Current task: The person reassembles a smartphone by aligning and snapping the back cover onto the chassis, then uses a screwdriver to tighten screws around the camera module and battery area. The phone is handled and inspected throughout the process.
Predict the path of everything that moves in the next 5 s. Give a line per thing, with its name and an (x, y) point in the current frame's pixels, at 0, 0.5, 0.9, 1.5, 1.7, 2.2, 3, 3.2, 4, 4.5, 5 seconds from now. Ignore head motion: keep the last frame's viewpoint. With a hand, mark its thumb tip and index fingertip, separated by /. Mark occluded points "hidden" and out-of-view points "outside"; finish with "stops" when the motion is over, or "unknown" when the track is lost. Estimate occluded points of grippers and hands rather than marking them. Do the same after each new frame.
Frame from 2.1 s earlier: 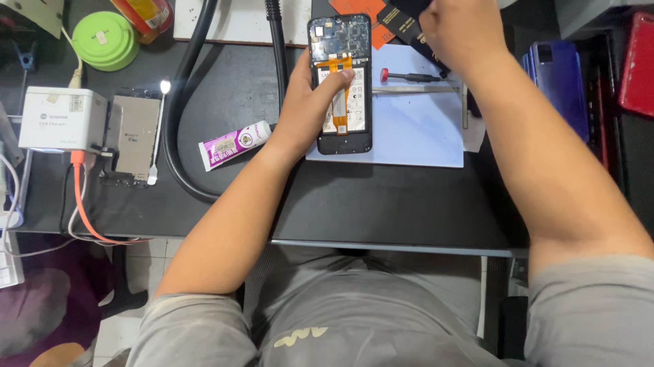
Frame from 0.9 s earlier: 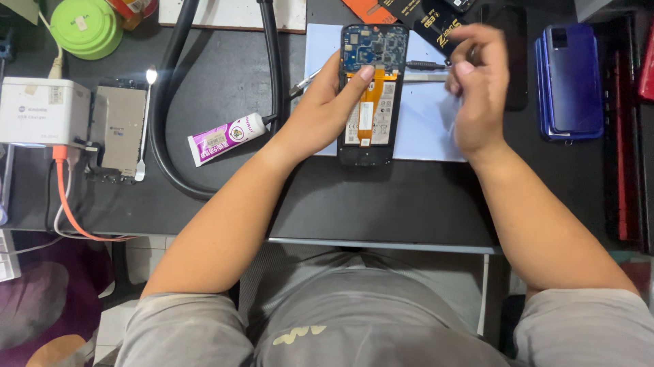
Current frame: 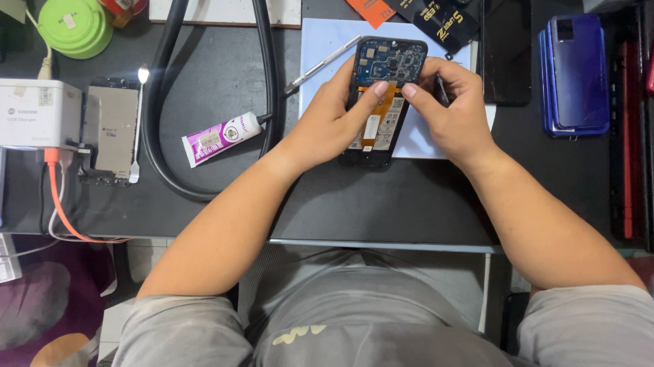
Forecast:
opened smartphone with exposed battery: (382, 102) (386, 105) (375, 102) (348, 73) (353, 80) (377, 110) (389, 115) (387, 116) (385, 109) (385, 114) (381, 115)
black camera and motherboard cover: (441, 90) (445, 90) (460, 87) (483, 35) (461, 44) (416, 73) (403, 77) (401, 77) (395, 68) stops
left hand: (382, 88)/(387, 62) (382, 93)/(392, 63) (370, 81)/(379, 50) (322, 52)/(346, 26) (332, 49)/(354, 36) (362, 75)/(384, 65) (372, 83)/(396, 75) (372, 84)/(393, 76) (367, 76)/(389, 65) (365, 78)/(387, 61) (367, 76)/(388, 73)
right hand: (405, 88)/(405, 88) (409, 90)/(418, 94) (460, 59)/(462, 48) (468, 50)/(492, 21) (437, 58)/(462, 39) (395, 92)/(413, 73) (390, 104)/(396, 83) (387, 102)/(395, 82) (417, 82)/(412, 73) (410, 81)/(416, 57) (405, 88)/(420, 60)

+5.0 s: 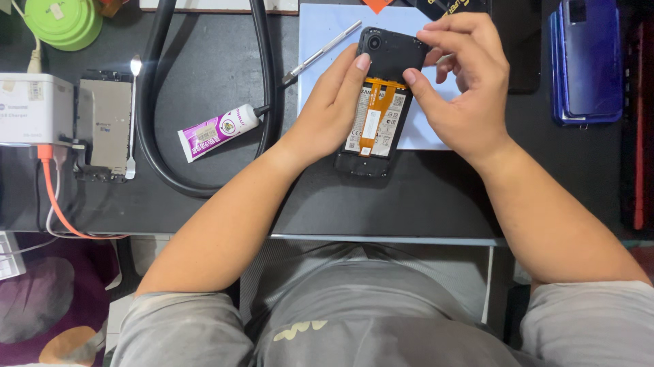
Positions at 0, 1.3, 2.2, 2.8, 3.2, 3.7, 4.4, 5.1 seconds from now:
opened smartphone with exposed battery: (381, 103) (381, 112) (384, 112) (394, 121) (396, 123) (386, 135) (384, 134) (386, 125)
black camera and motherboard cover: (393, 56) (399, 70) (405, 68) (410, 80) (413, 83) (414, 104) (412, 104) (409, 86)
left hand: (365, 61)/(388, 57) (377, 75)/(387, 77) (376, 72)/(396, 67) (385, 92)/(404, 74) (385, 100)/(403, 74) (390, 94)/(405, 91) (388, 95)/(399, 98) (381, 80)/(401, 74)
right hand: (406, 74)/(422, 43) (400, 93)/(420, 61) (409, 83)/(422, 48) (394, 99)/(402, 68) (392, 99)/(406, 70) (407, 88)/(408, 87) (415, 90)/(405, 81) (429, 76)/(414, 65)

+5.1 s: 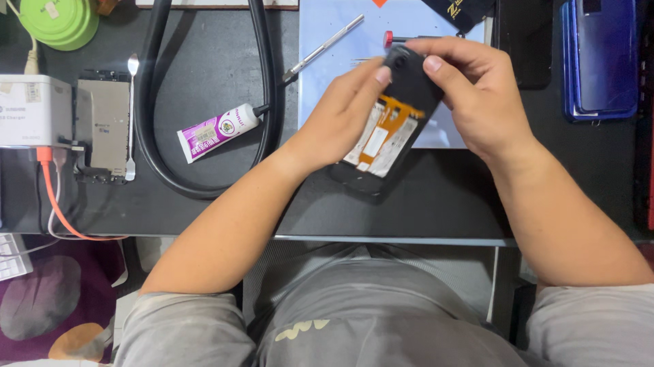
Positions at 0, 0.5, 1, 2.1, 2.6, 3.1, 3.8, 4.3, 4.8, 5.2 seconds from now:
opened smartphone with exposed battery: (389, 120) (391, 102) (388, 101) (373, 92) (305, 80) (321, 94) (348, 126) (379, 155) (417, 102) (416, 105)
black camera and motherboard cover: (413, 80) (404, 52) (402, 50) (385, 38) hidden hidden hidden hidden hidden hidden
left hand: (384, 74)/(405, 67) (372, 64)/(396, 47) (365, 63)/(388, 53) (349, 46)/(374, 42) (313, 38)/(332, 69) (333, 68)/(352, 105) (383, 94)/(366, 139) (393, 130)/(398, 161) (394, 89)/(395, 69) (391, 92)/(393, 75)
right hand: (434, 69)/(419, 57) (435, 59)/(425, 63) (424, 72)/(417, 61) (416, 84)/(413, 66) (434, 63)/(427, 67) (406, 85)/(415, 56) (426, 105)/(434, 57) (404, 139)/(410, 127) (442, 85)/(449, 78) (432, 90)/(444, 87)

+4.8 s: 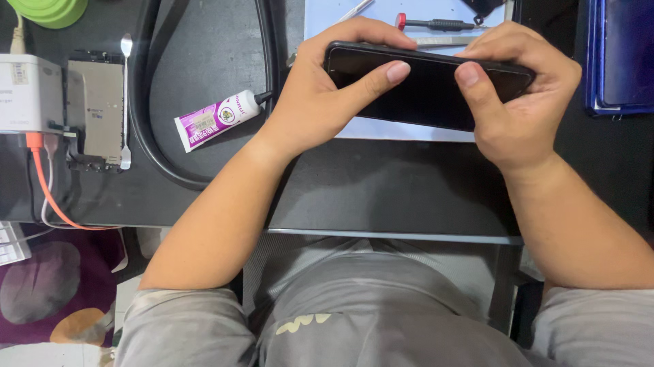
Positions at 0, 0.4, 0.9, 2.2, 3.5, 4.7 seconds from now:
opened smartphone with exposed battery: (429, 88) (428, 90) (428, 90) (431, 79) (401, 68) (413, 56)
left hand: (405, 72)/(406, 50) (401, 75)/(404, 57) (399, 75)/(404, 58) (425, 149)/(397, 33) (411, 86)/(358, 28) (353, 31)/(362, 41)
right hand: (458, 68)/(465, 61) (445, 74)/(458, 71) (447, 70)/(460, 73) (480, 34)/(458, 49) (469, 29)/(414, 67) (448, 62)/(471, 31)

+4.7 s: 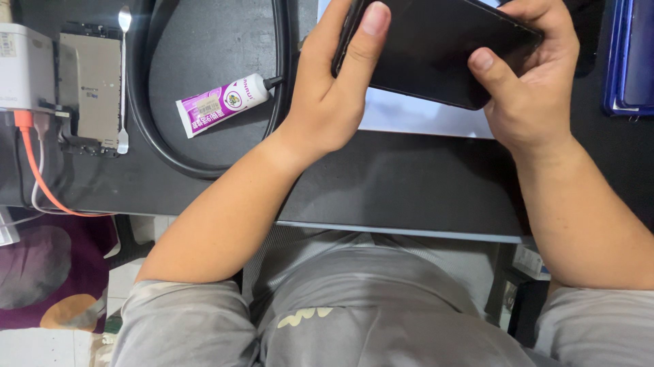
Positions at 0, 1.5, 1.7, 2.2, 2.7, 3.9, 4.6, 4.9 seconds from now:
opened smartphone with exposed battery: (437, 46) (431, 28) (403, 18) (458, 31) (436, 46) (404, 78) (400, 82) (408, 82)
black camera and motherboard cover: hidden hidden hidden outside outside (374, 53) (364, 75) (370, 75)
left hand: (379, 14)/(385, 27) outside (393, 38)/outside (423, 139)/(486, 55) (409, 12)/outside (411, 87)/outside (367, 116)/(378, 47) (375, 116)/(384, 48)
right hand: (471, 54)/(497, 22) (541, 44)/(447, 72) (506, 14)/(472, 3) (466, 48)/(445, 16) (427, 85)/(429, 13) (411, 124)/(400, 39) (417, 123)/(413, 61) (483, 5)/outside

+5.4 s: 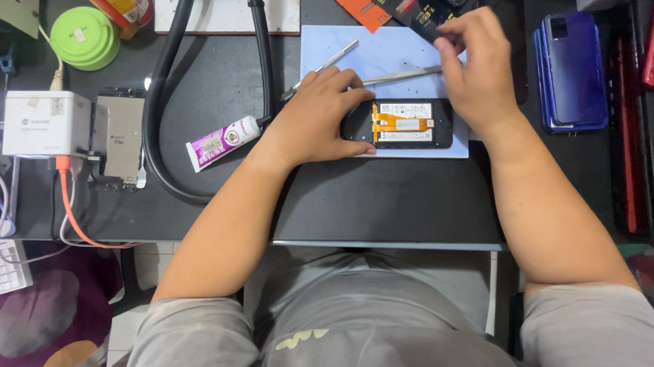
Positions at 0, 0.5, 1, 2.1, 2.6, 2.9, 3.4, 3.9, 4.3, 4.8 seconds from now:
red-capped precision screwdriver: (425, 23) (425, 59) (425, 62) (429, 64) (412, 77) (386, 78) (374, 73) (367, 74) stops
left hand: (368, 154)/(372, 98) (379, 106)/(367, 91) (376, 106)/(367, 101) (377, 103)/(374, 95) (376, 128)/(369, 90) (361, 146)/(351, 114) (362, 142)/(355, 113) (362, 143)/(355, 114) (360, 142)/(355, 113) (357, 157)/(354, 114)
right hand: (444, 45)/(445, 38) (411, 77)/(468, 29) (409, 81)/(470, 32) (416, 84)/(491, 44) (403, 94)/(463, 63) (388, 93)/(425, 52) (385, 87)/(421, 48) (381, 89)/(407, 48) (390, 91)/(401, 53) (398, 86)/(409, 52)

